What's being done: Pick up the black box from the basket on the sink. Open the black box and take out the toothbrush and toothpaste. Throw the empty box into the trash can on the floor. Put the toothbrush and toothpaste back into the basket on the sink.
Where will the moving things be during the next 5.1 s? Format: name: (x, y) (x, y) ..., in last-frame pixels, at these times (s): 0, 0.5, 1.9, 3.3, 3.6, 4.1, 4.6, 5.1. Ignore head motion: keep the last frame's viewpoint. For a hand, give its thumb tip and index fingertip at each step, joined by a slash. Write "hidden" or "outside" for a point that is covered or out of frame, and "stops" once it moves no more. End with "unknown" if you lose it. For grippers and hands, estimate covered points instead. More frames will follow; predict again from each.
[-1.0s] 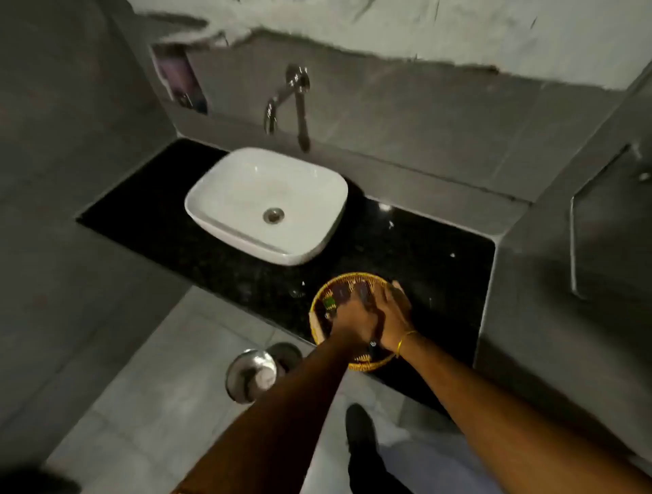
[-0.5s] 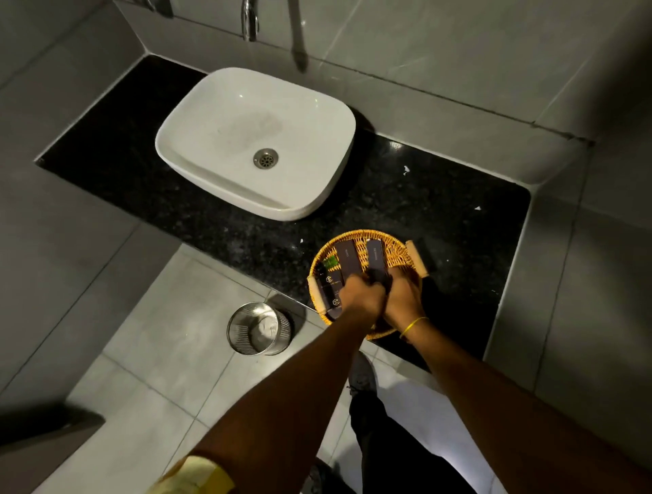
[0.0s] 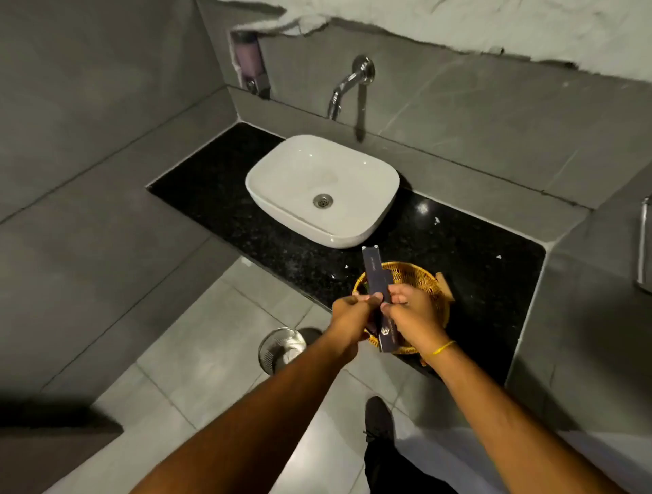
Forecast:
long black box: (375, 285) (278, 431) (217, 405) (289, 357) stops
white toothbrush: hidden hidden hidden (321, 407) (319, 384) (382, 306) (409, 311) (408, 305)
small toothpaste tube: hidden hidden (295, 471) (344, 393) (332, 357) (418, 291) (416, 298) (414, 310)
left hand: (380, 297)/(380, 305) (248, 490)/(259, 478) outside/(123, 483) (311, 406)/(315, 406) (309, 401)/(316, 399) (378, 318)/(383, 314) (412, 303)/(403, 317) (407, 305)/(404, 309)
right hand: (386, 308)/(382, 294) (259, 398)/(255, 399) (291, 463)/(274, 452) (338, 395)/(337, 394) (329, 362)/(324, 355) (420, 299)/(412, 284) (412, 296)/(416, 307) (414, 310)/(413, 304)

